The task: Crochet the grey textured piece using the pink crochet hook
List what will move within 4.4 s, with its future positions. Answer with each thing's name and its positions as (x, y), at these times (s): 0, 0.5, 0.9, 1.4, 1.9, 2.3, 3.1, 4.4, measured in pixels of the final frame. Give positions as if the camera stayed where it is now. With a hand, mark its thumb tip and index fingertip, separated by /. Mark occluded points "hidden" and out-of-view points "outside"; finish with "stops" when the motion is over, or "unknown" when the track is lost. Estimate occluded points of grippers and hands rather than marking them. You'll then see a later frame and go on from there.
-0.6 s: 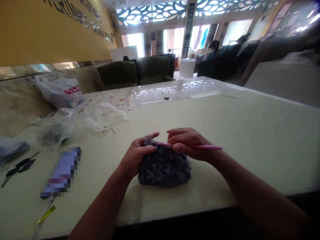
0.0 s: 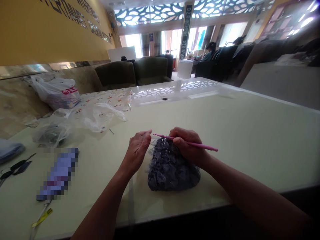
pink crochet hook: (186, 142) (180, 154) (175, 161) (188, 149) (187, 151) (184, 151) (189, 142) (174, 159)
grey textured crochet piece: (172, 168) (172, 174) (166, 176) (159, 171) (159, 175) (164, 176) (167, 168) (168, 168)
left hand: (151, 135)/(156, 131) (164, 149)/(149, 125) (164, 150)/(159, 130) (150, 147)/(153, 127) (154, 150)/(152, 125) (161, 153)/(161, 133) (156, 140)/(166, 138) (159, 146)/(152, 128)
right hand: (171, 139)/(174, 146) (162, 160)/(169, 154) (158, 163)/(169, 156) (175, 151)/(172, 153) (172, 157)/(172, 154) (174, 153)/(170, 155) (176, 139)/(168, 141) (155, 156)/(167, 153)

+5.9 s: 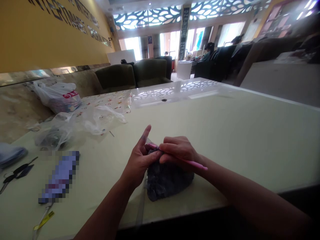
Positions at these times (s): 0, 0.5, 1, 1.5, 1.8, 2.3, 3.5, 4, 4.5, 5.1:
pink crochet hook: (179, 158) (178, 163) (180, 146) (183, 151) (188, 145) (182, 150) (182, 155) (186, 153) (184, 161) (187, 157)
grey textured crochet piece: (169, 177) (162, 177) (158, 173) (166, 171) (168, 169) (167, 175) (166, 179) (161, 167) (162, 172) (157, 166)
left hand: (162, 151)/(149, 128) (156, 150)/(156, 131) (152, 149)/(154, 131) (154, 142)/(165, 138) (146, 138)/(144, 128) (133, 132)/(153, 131) (164, 162)/(159, 134) (158, 158)/(158, 152) (163, 160)/(154, 131) (159, 158)/(159, 155)
right hand: (159, 163)/(164, 156) (160, 167)/(164, 155) (171, 146)/(166, 152) (166, 152)/(165, 143) (173, 139)/(169, 140) (168, 147)/(164, 148) (174, 169)/(164, 162) (168, 159)/(166, 158) (169, 172)/(162, 156) (163, 160)/(168, 162)

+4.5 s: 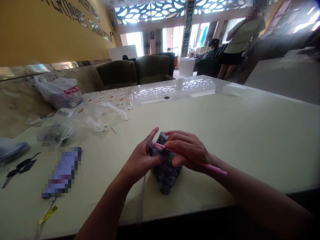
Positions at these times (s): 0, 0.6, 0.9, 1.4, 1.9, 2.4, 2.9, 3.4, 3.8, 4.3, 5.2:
pink crochet hook: (191, 159) (193, 155) (192, 156) (191, 156) (188, 167) (175, 161) (192, 162) (195, 149) (191, 140) (183, 153) (185, 151)
grey textured crochet piece: (166, 169) (161, 164) (161, 162) (160, 161) (158, 153) (170, 167) (165, 170) (162, 167) (163, 168) (171, 172) (171, 173)
left hand: (167, 158)/(157, 128) (163, 156)/(163, 153) (160, 156)/(157, 153) (160, 154)/(157, 153) (158, 152)/(162, 131) (167, 150)/(158, 132) (162, 150)/(161, 133) (161, 153)/(163, 139) (162, 155)/(166, 140) (169, 153)/(173, 149) (160, 147)/(155, 126)
right hand: (176, 170)/(167, 153) (169, 158)/(173, 160) (170, 158)/(171, 157) (169, 161)/(172, 158) (160, 159)/(170, 160) (159, 158)/(168, 155) (165, 164)/(163, 145) (173, 152)/(175, 154) (180, 136)/(179, 152) (168, 159)/(168, 149) (174, 155)/(171, 151)

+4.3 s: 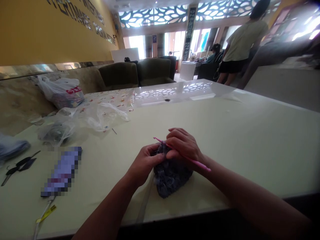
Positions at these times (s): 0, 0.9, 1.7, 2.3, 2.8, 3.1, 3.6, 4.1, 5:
pink crochet hook: (183, 155) (184, 153) (154, 146) (166, 139) (178, 155) (175, 153) (175, 157) (182, 155) (187, 153)
grey textured crochet piece: (170, 173) (170, 175) (143, 152) (152, 154) (159, 165) (161, 166) (161, 165) (160, 177) (149, 175)
left hand: (169, 155)/(173, 151) (160, 149)/(156, 128) (151, 141)/(146, 127) (143, 137)/(142, 127) (153, 140)/(150, 124) (157, 144)/(147, 123) (162, 149)/(147, 123) (155, 151)/(155, 128) (145, 150)/(155, 130)
right hand: (168, 161)/(168, 150) (173, 157)/(171, 153) (160, 149)/(160, 151) (160, 156)/(157, 162) (165, 159)/(161, 152) (162, 151)/(164, 153) (162, 148)/(164, 151) (167, 150)/(167, 151) (170, 150)/(169, 153)

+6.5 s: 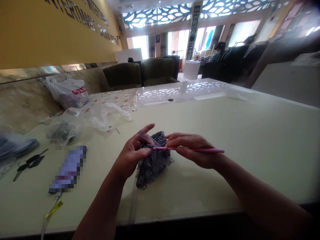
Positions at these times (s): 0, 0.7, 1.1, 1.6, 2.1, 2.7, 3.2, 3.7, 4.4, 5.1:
pink crochet hook: (189, 149) (180, 163) (184, 163) (191, 146) (187, 146) (179, 161) (184, 159) (184, 157) (190, 148) (181, 152)
grey textured crochet piece: (153, 163) (155, 154) (165, 177) (156, 167) (171, 168) (163, 169) (157, 168) (156, 169) (157, 165) (168, 172)
left hand: (152, 150)/(152, 125) (160, 147)/(151, 124) (158, 153)/(159, 130) (153, 149)/(155, 129) (161, 144)/(164, 140) (163, 148)/(155, 130) (152, 148)/(156, 129) (152, 149)/(156, 130) (154, 150)/(156, 132) (168, 154)/(169, 141)
right hand: (174, 148)/(167, 152) (166, 147)/(168, 153) (166, 158)/(166, 157) (176, 148)/(173, 152) (173, 143)/(172, 144) (165, 146)/(165, 149) (168, 154)/(167, 155) (168, 153)/(166, 155) (174, 145)/(173, 150) (167, 147)/(164, 142)

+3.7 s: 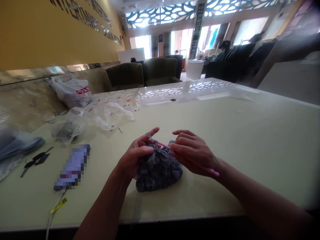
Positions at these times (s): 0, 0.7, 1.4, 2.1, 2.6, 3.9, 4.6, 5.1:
pink crochet hook: (187, 157) (193, 148) (184, 152) (187, 151) (185, 150) (194, 157) (189, 154) (189, 158)
grey textured crochet piece: (158, 169) (159, 165) (171, 172) (175, 172) (174, 171) (159, 159) (166, 161) (166, 169)
left hand: (155, 149)/(159, 129) (156, 150)/(159, 131) (171, 154)/(171, 140) (148, 133)/(147, 125) (151, 140)/(163, 129) (165, 152)/(161, 151) (161, 142)/(158, 130) (168, 157)/(166, 140)
right hand: (171, 153)/(169, 155) (177, 145)/(176, 150) (169, 147)/(167, 141) (173, 146)/(167, 143) (173, 149)/(168, 136) (176, 155)/(168, 159) (173, 146)/(165, 143) (173, 153)/(163, 147)

